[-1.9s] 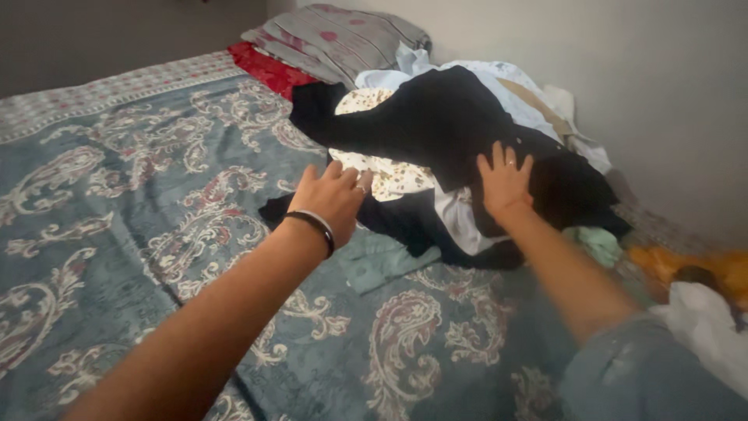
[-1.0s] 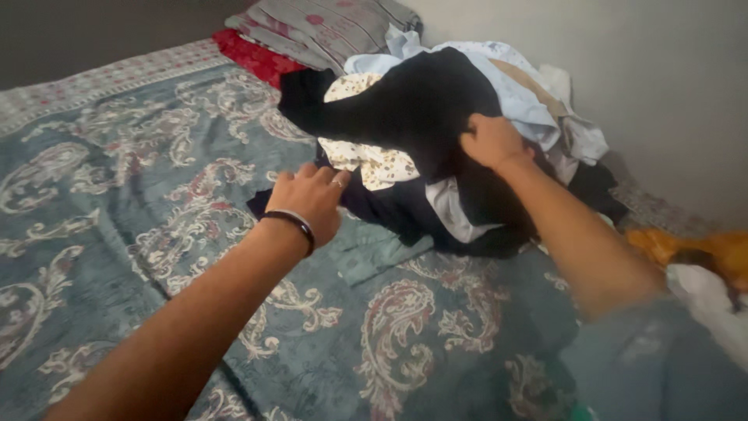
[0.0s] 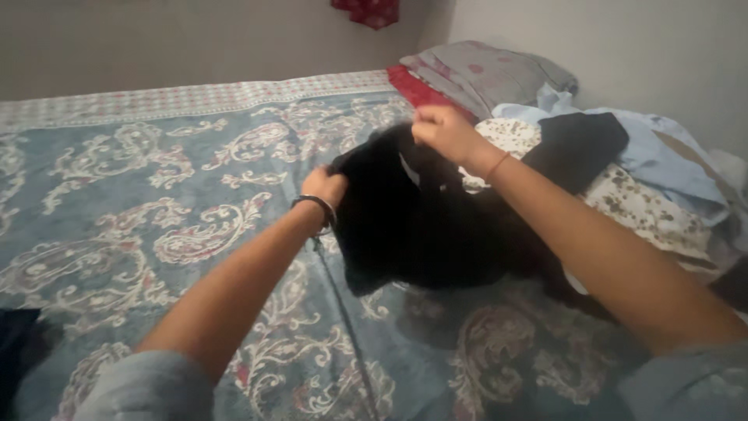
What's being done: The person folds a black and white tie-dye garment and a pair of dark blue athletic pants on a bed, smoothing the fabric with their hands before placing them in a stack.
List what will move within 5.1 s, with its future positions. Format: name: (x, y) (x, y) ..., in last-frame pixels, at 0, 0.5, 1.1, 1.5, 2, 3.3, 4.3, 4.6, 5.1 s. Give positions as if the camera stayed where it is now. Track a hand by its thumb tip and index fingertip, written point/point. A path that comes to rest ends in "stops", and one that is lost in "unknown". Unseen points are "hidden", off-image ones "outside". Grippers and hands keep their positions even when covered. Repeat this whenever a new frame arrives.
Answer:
black pants: (432, 228) (404, 234) (364, 202) (258, 146) (210, 188) (301, 270) (398, 271) stops
left hand: (338, 179)/(333, 178) (316, 125)/(317, 122) (316, 167)/(269, 97) (88, 64)/(96, 41) (84, 148)/(77, 136) (363, 188)/(357, 179) (334, 211)/(336, 209) (338, 220)/(334, 221) (343, 198)/(343, 200)
right hand: (415, 132)/(414, 138) (330, 197)/(337, 177) (329, 63)/(309, 80) outside (130, 11)/(121, 16) (335, 154)/(337, 155) (508, 213)/(506, 205) (495, 190)/(503, 193) (504, 192)/(508, 188)

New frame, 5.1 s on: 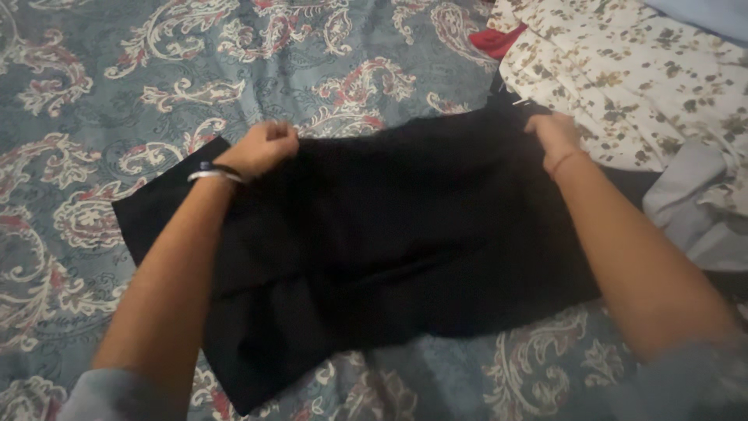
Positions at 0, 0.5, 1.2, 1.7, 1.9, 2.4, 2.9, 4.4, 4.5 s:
black pants: (374, 240) (376, 234) (375, 218) (375, 189) (401, 186) (376, 180) (359, 185) (402, 214) (413, 235)
left hand: (296, 145)/(297, 146) (308, 151)/(309, 129) (405, 344)/(411, 309) (394, 236)/(398, 226) (383, 209)/(380, 195) (382, 230)/(383, 216) (441, 230)/(427, 195) (443, 289)/(452, 282) (366, 287)/(375, 282)
right hand: (529, 124)/(534, 117) (525, 122)/(556, 100) (536, 320)/(539, 290) (582, 281)/(550, 237) (581, 239)/(570, 224) (577, 173)/(574, 158) (570, 188)/(575, 156) (506, 272)/(504, 270) (464, 276)/(463, 274)

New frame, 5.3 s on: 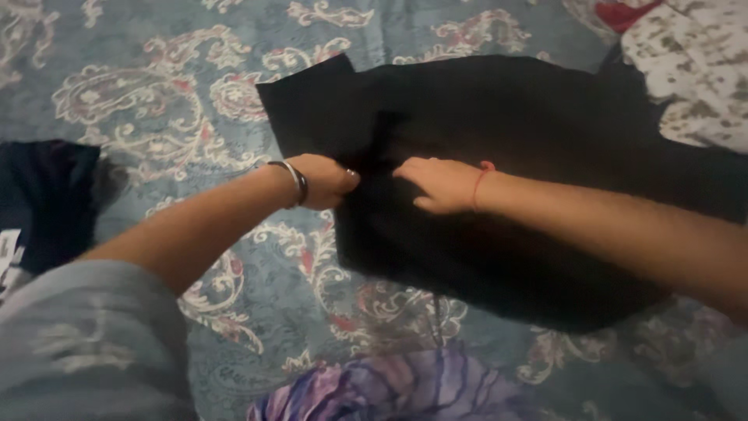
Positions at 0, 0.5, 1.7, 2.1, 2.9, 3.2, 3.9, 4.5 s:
black pants: (497, 152) (471, 227) (451, 187) (449, 190) (425, 200) (442, 201) (437, 205) (420, 208)
left hand: (338, 194)/(345, 189) (285, 265)/(276, 231) (144, 247)/(141, 242) (209, 258)/(204, 240) (124, 280)/(91, 257) (178, 268)/(165, 242) (206, 313)/(203, 279) (140, 332)/(165, 315)
right hand: (418, 204)/(396, 175) (368, 218)/(366, 220) (342, 230)/(329, 215) (306, 233)/(294, 223) (303, 229)/(294, 221) (333, 229)/(323, 235) (332, 218)/(326, 205) (312, 239)/(310, 235)

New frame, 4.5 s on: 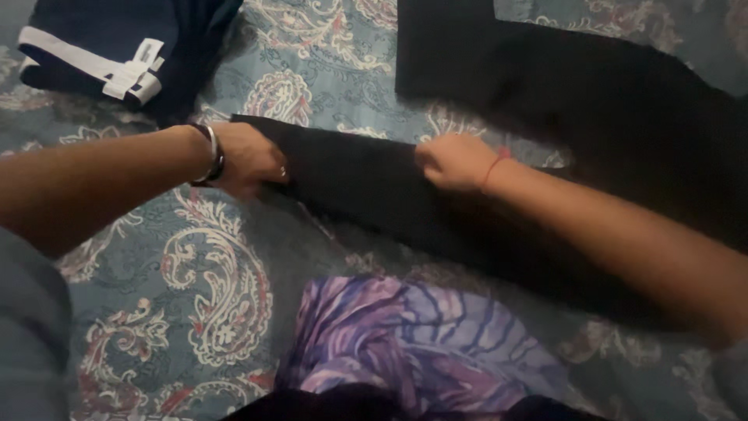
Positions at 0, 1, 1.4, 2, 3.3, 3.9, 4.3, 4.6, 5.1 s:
black pants: (596, 181) (613, 198) (613, 198) (627, 192) (589, 185) (589, 173) (580, 179) (580, 173) (603, 159)
left hand: (252, 186)/(273, 181) (316, 118)/(310, 87) (387, 104)/(384, 92) (456, 58)/(457, 43) (312, 81)/(311, 51) (312, 31)/(298, 19) (327, 20)/(315, 1) outside (364, 34)/(360, 8)
right hand: (428, 168)/(425, 165) (464, 130)/(456, 126) (567, 99)/(557, 97) (491, 96)/(497, 42) (444, 122)/(429, 95) (505, 51)/(498, 44) (486, 59)/(493, 35) (493, 35)/(498, 22) (489, 55)/(486, 33)

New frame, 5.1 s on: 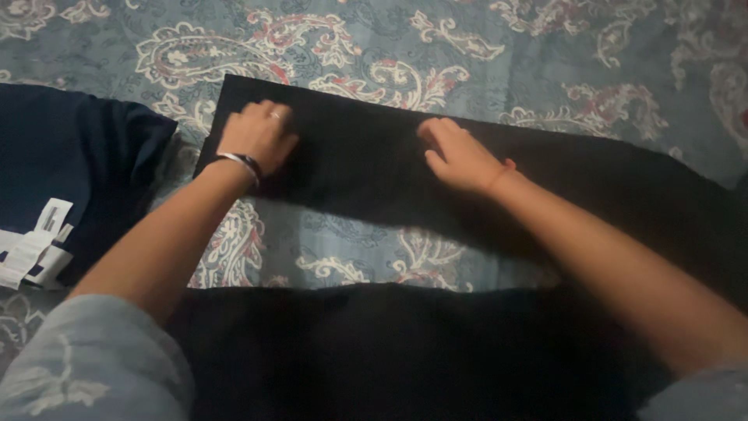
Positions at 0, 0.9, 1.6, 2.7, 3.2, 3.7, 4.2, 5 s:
black pants: (567, 281) (570, 301) (561, 288) (603, 256) (578, 232) (561, 183) (523, 166) (501, 157)
left hand: (296, 143)/(288, 118) (357, 202)/(360, 196) (550, 278)/(545, 264) (658, 377)/(600, 325) (550, 238)/(548, 214) (534, 94)/(537, 80) (500, 89)/(507, 79) (526, 221)/(556, 204)
right hand: (428, 154)/(421, 132) (598, 272)/(595, 255) outside/(744, 386) outside outside outside outside (672, 268)/(666, 217)

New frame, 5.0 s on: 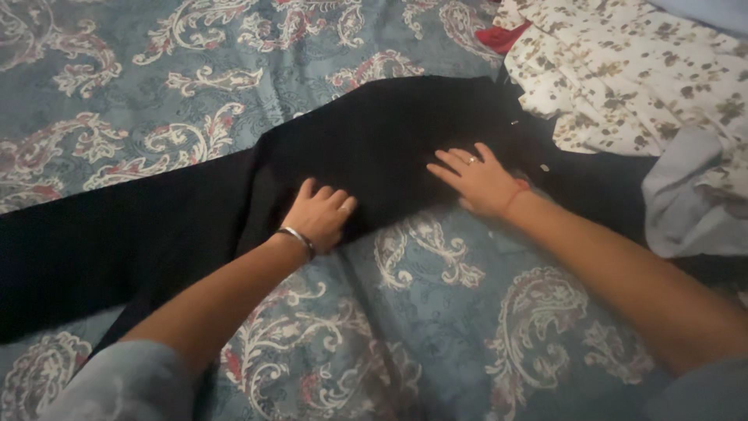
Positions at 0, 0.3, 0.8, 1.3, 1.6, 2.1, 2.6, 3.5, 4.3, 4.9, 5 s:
black pants: (292, 181) (278, 193) (284, 195) (286, 193) (288, 187) (299, 203) (280, 225) (255, 232) (283, 207) (291, 213) (294, 214)
left hand: (335, 226)/(351, 199) (346, 190)/(346, 171) (372, 172)/(341, 175) (388, 213)/(355, 180) (384, 201)/(368, 180) (356, 275)/(374, 272) (219, 328)/(187, 290) outside/(156, 371) outside (10, 292)/outside outside
right hand: (462, 201)/(433, 167) (469, 178)/(461, 163) (471, 165)/(470, 156) (474, 166)/(474, 157) (477, 173)/(479, 164) (464, 210)/(456, 199) (334, 228)/(336, 222) (242, 305)/(213, 306) (219, 249)/(189, 240) (213, 226)/(206, 222) (216, 225)/(209, 220)

